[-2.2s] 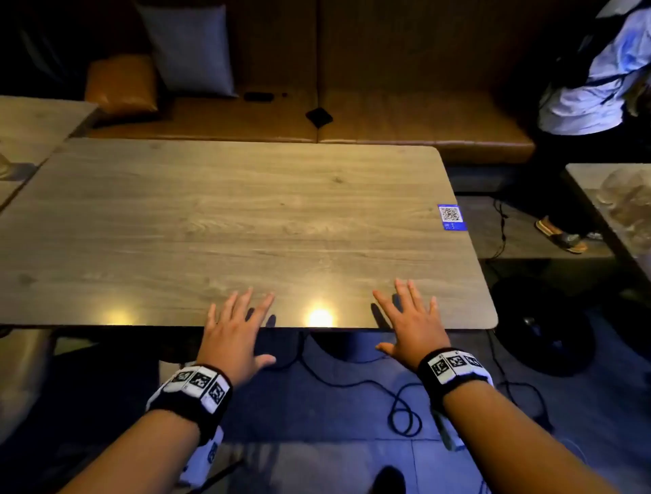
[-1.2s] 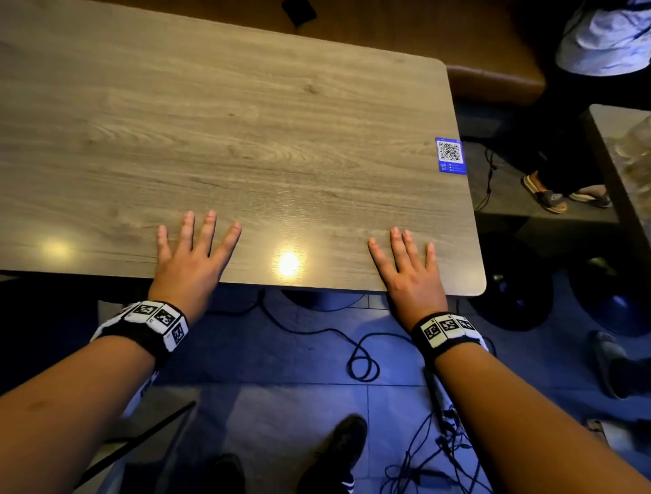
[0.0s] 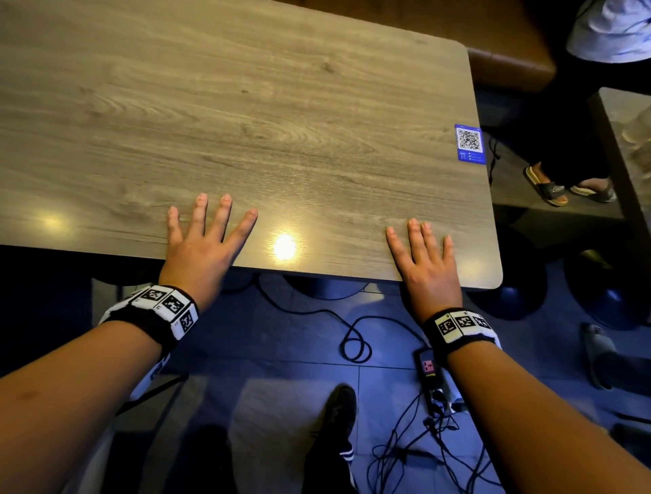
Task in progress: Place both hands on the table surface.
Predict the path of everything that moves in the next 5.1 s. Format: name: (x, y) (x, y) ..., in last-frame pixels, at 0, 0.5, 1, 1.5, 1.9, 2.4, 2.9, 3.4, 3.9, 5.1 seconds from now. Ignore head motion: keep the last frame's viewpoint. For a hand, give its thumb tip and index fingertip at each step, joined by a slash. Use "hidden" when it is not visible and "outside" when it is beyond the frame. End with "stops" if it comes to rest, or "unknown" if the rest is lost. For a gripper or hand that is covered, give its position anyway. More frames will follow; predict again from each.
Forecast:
wooden table with blue QR sticker: (173, 115) (180, 115) (194, 123) (211, 134) (229, 142) (244, 147) (259, 149) (281, 154) (306, 165) (310, 170)
left hand: (206, 267)/(251, 211) (207, 269)/(252, 214) (218, 273)/(259, 222) (230, 282)/(273, 232) (246, 290)/(289, 240) (261, 291)/(301, 241) (277, 295)/(317, 246) (311, 307)/(341, 252) (326, 311)/(364, 262) (330, 315)/(370, 268)
right hand: (422, 274)/(396, 229) (430, 274)/(411, 234) (436, 280)/(420, 242) (452, 291)/(434, 251) (467, 301)/(447, 260) (476, 303)/(458, 262) (491, 312)/(472, 268) (509, 327)/(492, 277) (531, 338)/(514, 288) (455, 317)/(434, 279)

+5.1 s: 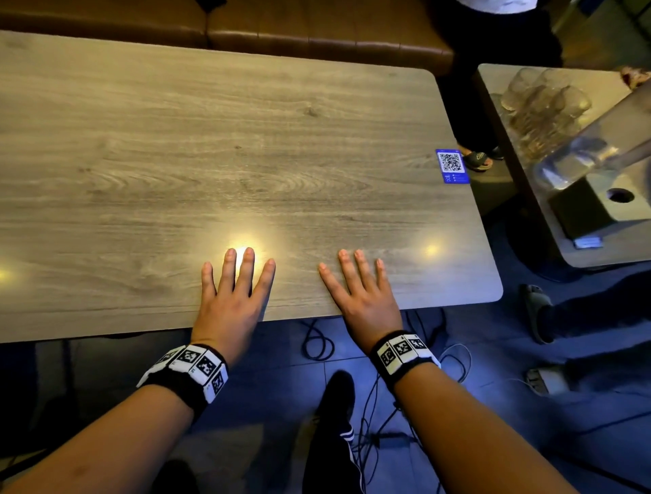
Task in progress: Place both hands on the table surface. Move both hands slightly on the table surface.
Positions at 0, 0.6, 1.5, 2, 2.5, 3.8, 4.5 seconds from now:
wooden table with blue QR sticker: (175, 179) (182, 184) (204, 189) (218, 195) (229, 201) (263, 221) (269, 231)
left hand: (236, 315)/(266, 263) (245, 325)/(279, 267) (271, 330)/(302, 272) (288, 338)/(318, 279) (297, 340)/(328, 283) (330, 365)/(359, 307) (338, 378)/(367, 317)
right hand: (357, 296)/(329, 263) (369, 300)/(338, 265) (386, 299)/(360, 268) (403, 309)/(376, 274) (410, 307)/(385, 278) (439, 331)/(416, 299) (451, 337)/(424, 308)

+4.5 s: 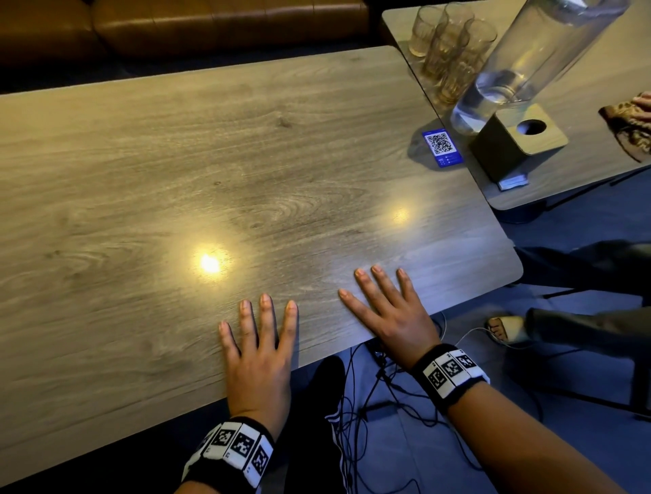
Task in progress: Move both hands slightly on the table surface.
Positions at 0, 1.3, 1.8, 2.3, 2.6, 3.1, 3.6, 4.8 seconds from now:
wooden table with blue QR sticker: (155, 239) (155, 245) (162, 239) (159, 228) (156, 213) (152, 191) (145, 174) (137, 162)
left hand: (268, 376)/(288, 307) (312, 367)/(305, 295) (300, 378)/(301, 319) (291, 378)/(299, 304) (279, 360)/(295, 286) (275, 337)/(289, 265) (268, 315)/(281, 246) (242, 318)/(251, 243)
right hand: (383, 308)/(347, 286) (372, 331)/(338, 287) (371, 329)/(335, 287) (365, 310)/(332, 273) (360, 299)/(327, 257) (349, 290)/(319, 238) (342, 277)/(310, 219) (303, 282)/(297, 212)

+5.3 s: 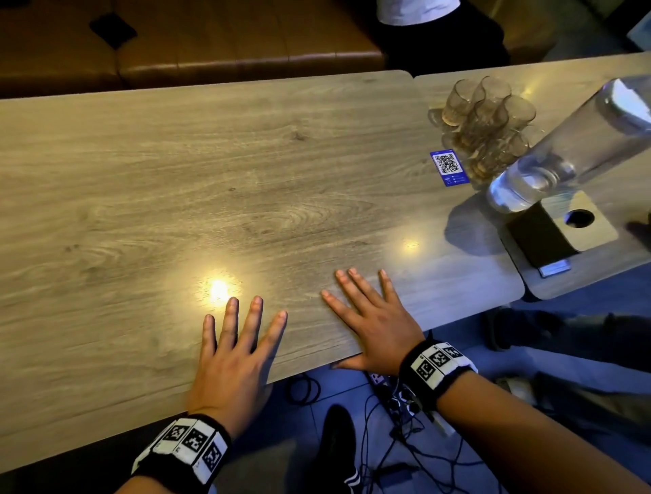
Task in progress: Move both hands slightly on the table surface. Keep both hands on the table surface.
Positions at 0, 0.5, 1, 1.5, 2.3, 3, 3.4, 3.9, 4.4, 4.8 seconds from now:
wooden table with blue QR sticker: (167, 239) (178, 236) (178, 233) (173, 231) (186, 236) (183, 247) (172, 250) (171, 261) (182, 267) (180, 264)
left hand: (267, 395)/(276, 317) (278, 385)/(286, 310) (282, 381)/(289, 305) (277, 373)/(287, 298) (248, 370)/(288, 305) (249, 387)/(291, 320) (221, 404)/(266, 327) (239, 389)/(271, 327) (232, 404)/(273, 339) (227, 420)/(272, 343)
right hand: (331, 368)/(329, 289) (362, 363)/(333, 286) (359, 359)/(333, 282) (355, 347)/(330, 275) (362, 323)/(338, 290) (367, 336)/(342, 304) (347, 344)/(323, 310) (340, 341)/(313, 313) (343, 351)/(315, 323) (343, 355)/(317, 326)

